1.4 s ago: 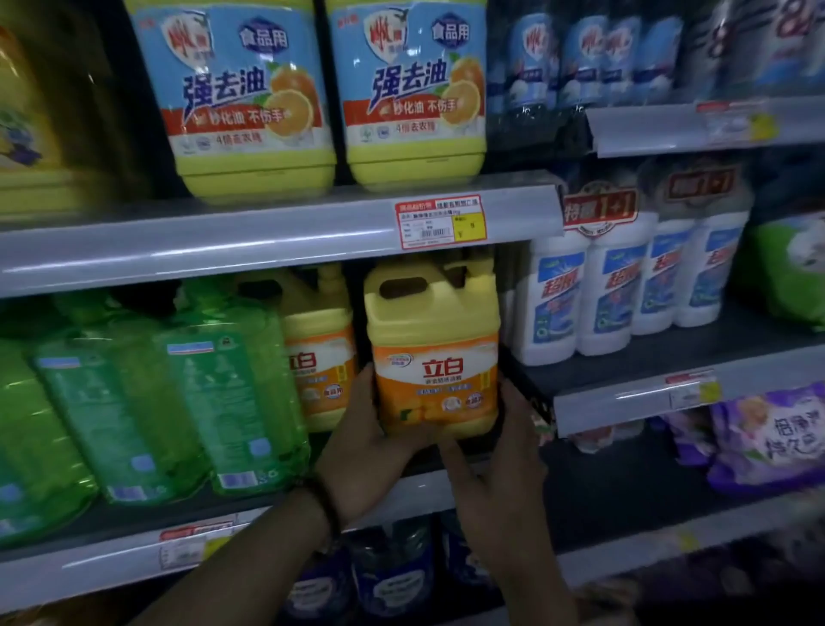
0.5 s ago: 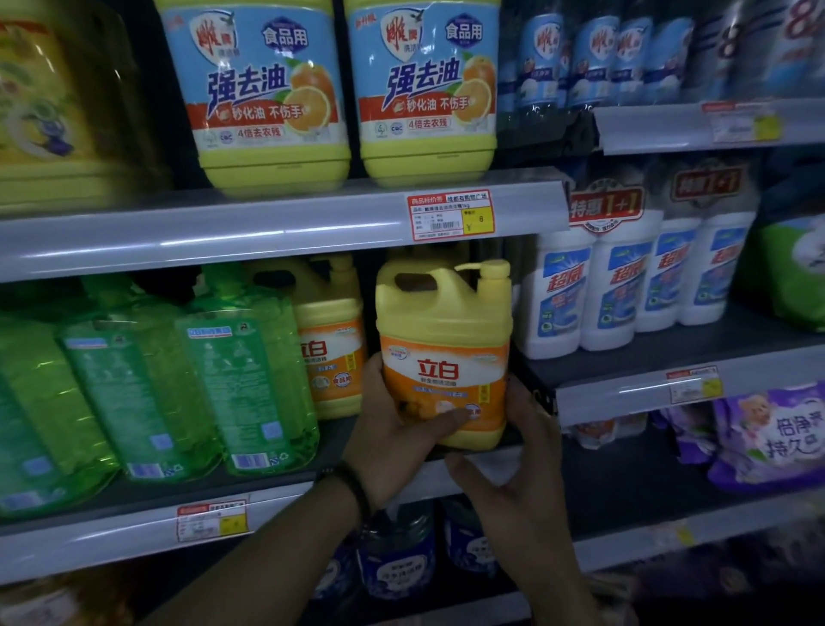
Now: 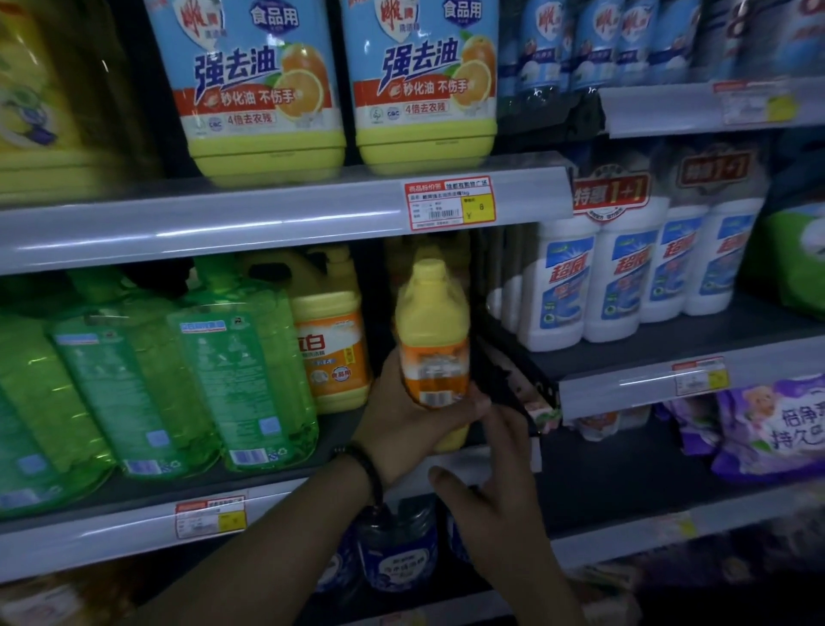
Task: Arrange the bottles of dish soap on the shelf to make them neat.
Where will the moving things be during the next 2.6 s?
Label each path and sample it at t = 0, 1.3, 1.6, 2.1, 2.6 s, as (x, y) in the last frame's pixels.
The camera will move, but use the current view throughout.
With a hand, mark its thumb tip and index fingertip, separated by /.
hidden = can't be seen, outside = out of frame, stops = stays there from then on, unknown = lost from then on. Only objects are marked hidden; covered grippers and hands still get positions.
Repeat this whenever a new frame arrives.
yellow dish soap jug with orange label: (433, 351) (469, 352) (469, 352) hidden hidden
left hand: (479, 409)/(443, 352) (331, 495)/(333, 462) (81, 598)/(81, 570) outside outside
right hand: (428, 453)/(472, 384) (435, 514)/(462, 469) (200, 587)/(209, 511) outside outside

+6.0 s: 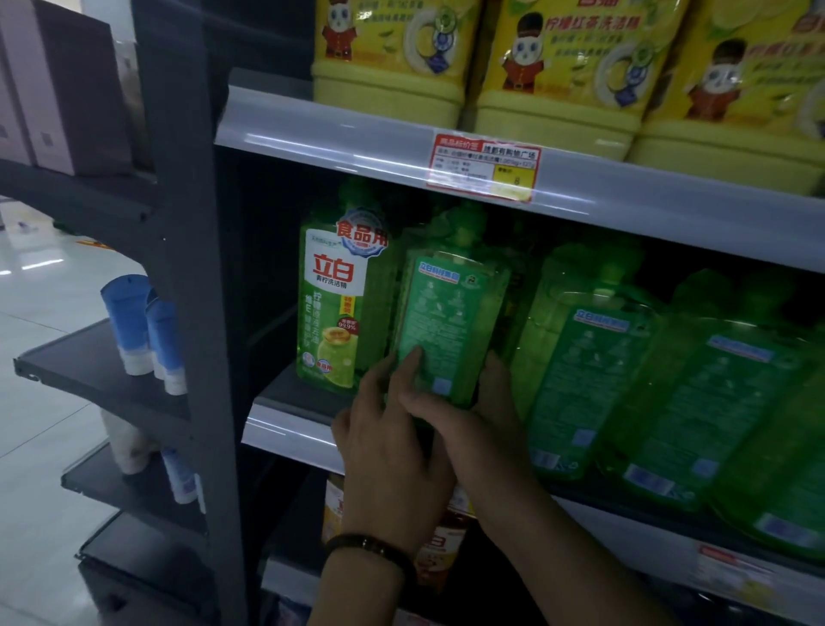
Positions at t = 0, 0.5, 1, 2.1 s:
green dish soap pump bottle: (449, 316) (434, 322) (428, 322) (439, 306)
left hand: (447, 417)/(417, 350) (428, 429)/(391, 354) (438, 421)/(384, 352) (407, 421)/(400, 366)

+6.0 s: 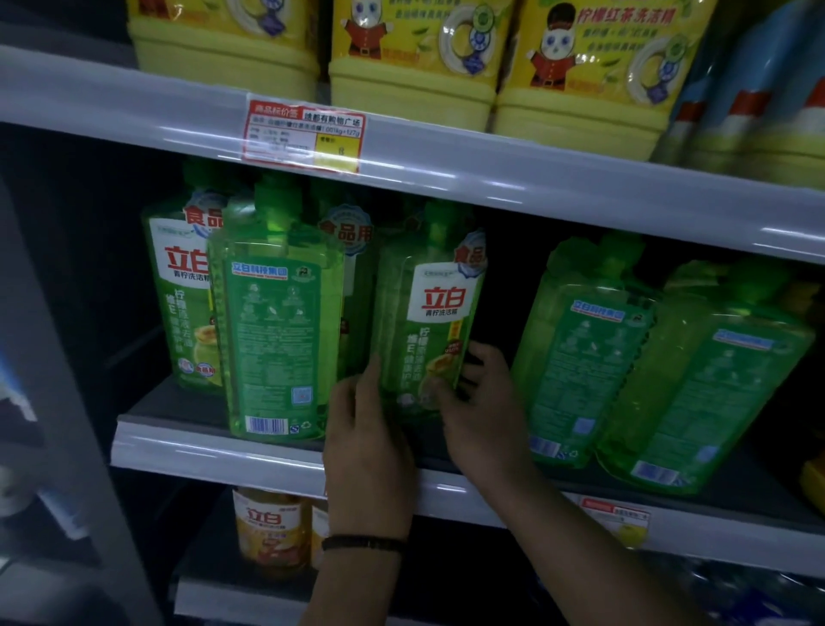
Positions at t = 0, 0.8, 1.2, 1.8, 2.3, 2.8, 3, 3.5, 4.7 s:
green dish soap pump bottle: (277, 320) (277, 320) (283, 321) (277, 301) (230, 393) (181, 475) (224, 460) (210, 340) (185, 301)
green dish soap pump bottle: (432, 320) (416, 308) (407, 303) stops
left hand: (379, 421)/(370, 360) (410, 410)/(400, 381) (331, 387)/(216, 348) (329, 366)/(177, 307) (278, 450)/(213, 356) (107, 478)/(200, 437) (121, 515)/(177, 466) (143, 431)/(57, 328) (188, 384)/(39, 290)
right hand: (431, 378)/(452, 345) (400, 373)/(429, 326) (319, 367)/(308, 341) (321, 361)/(286, 307) (289, 413)/(290, 357) (164, 457)/(191, 410) (225, 436)/(250, 386) (182, 397)/(239, 307) (170, 325)/(218, 263)

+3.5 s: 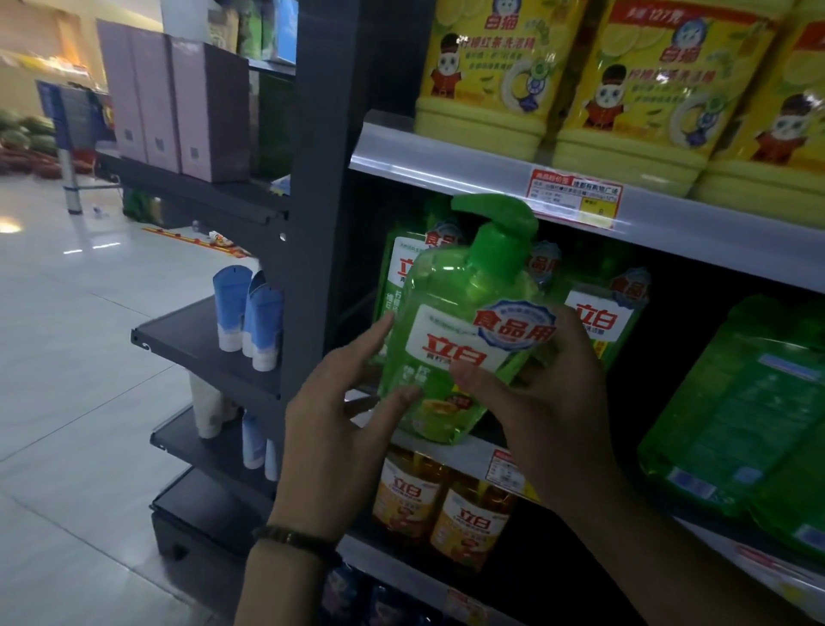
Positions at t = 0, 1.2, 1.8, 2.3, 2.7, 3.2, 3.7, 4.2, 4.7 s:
green dish soap pump bottle: (462, 336) (418, 302) (395, 314) (403, 351) (420, 328) (434, 317) (434, 313) (422, 307) (413, 305)
left hand: (413, 392)/(386, 312) (409, 364)/(354, 283) (386, 379)/(332, 287) (405, 410)/(337, 302) (427, 417)/(373, 304) (411, 417)/(401, 317) (399, 393)/(385, 317) (388, 374)/(367, 309) (401, 375)/(361, 320)
right hand: (456, 373)/(498, 316) (417, 319)/(453, 277) (393, 324)/(428, 280) (400, 335)/(425, 300) (421, 310)/(446, 282) (438, 292)/(465, 267) (436, 314)/(472, 273) (415, 347)/(446, 305) (419, 355)/(443, 332)

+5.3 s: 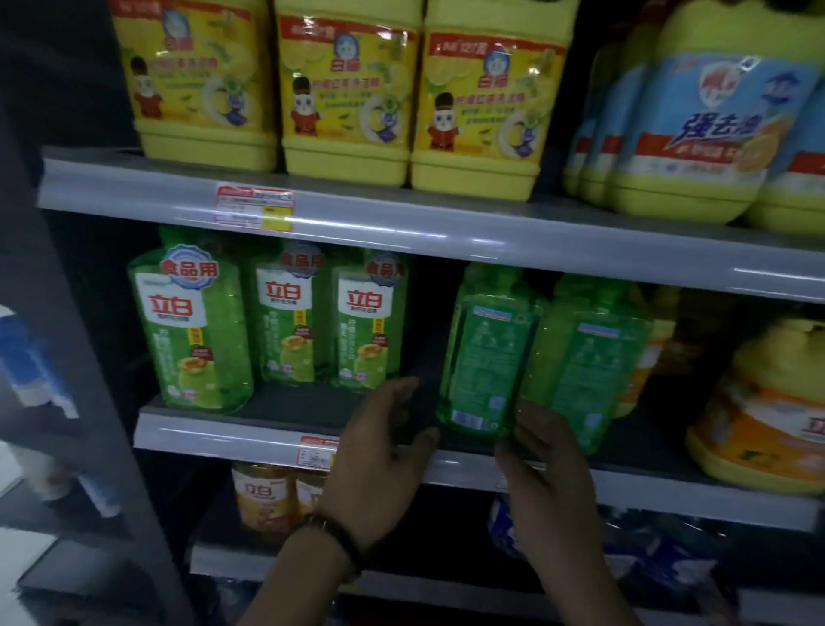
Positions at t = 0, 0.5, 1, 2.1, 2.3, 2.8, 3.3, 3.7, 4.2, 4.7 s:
green dish soap pump bottle: (487, 351) (482, 355) (458, 350) (355, 346) (312, 338) (281, 331) (267, 344) stops
green dish soap pump bottle: (586, 364) (586, 364) (586, 364) (586, 364) (586, 364) (586, 364) (586, 364) (568, 370) (509, 365) (464, 362)
left hand: (432, 429)/(416, 380) (475, 371)/(452, 321) (498, 371)/(435, 306) (326, 364)/(302, 324) (288, 367)/(268, 323) (275, 405)/(226, 327) (407, 433)/(406, 396) (570, 422)/(576, 365) (569, 384)/(530, 342) (478, 378)/(467, 340)
right hand: (496, 438)/(513, 399) (493, 411)/(531, 368) (465, 425)/(492, 364) (363, 374)/(385, 336) (319, 372)/(342, 342) (283, 364)/(309, 349) (514, 401)/(526, 386) (588, 416)/(603, 371) (540, 445)/(546, 401) (494, 386)/(507, 330)

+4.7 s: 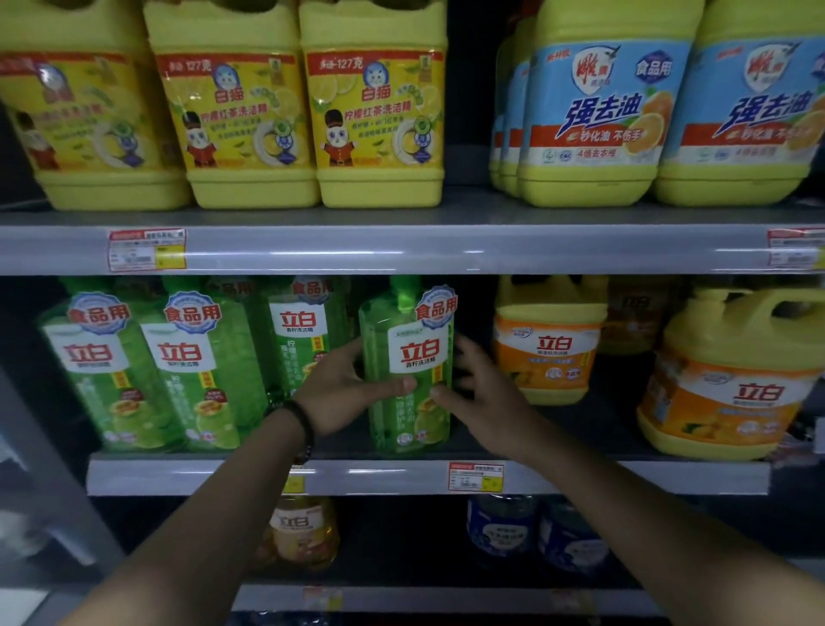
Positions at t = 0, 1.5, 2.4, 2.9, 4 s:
yellow dish soap jug with orange label: (735, 374) (735, 374) (735, 374) (735, 374) (717, 374)
yellow dish soap jug with orange label: (548, 341) (548, 341) (563, 354) (587, 364) (624, 374)
green dish soap pump bottle: (410, 368) (290, 368) stops
left hand: (410, 384)/(401, 347) (458, 422)/(443, 401) (564, 371)/(528, 334) (591, 399)/(559, 354) (569, 402)/(557, 364)
right hand: (431, 390)/(440, 332) (524, 399)/(539, 370) (556, 404)/(561, 356) (571, 469)/(570, 407) (732, 394)/(761, 352)

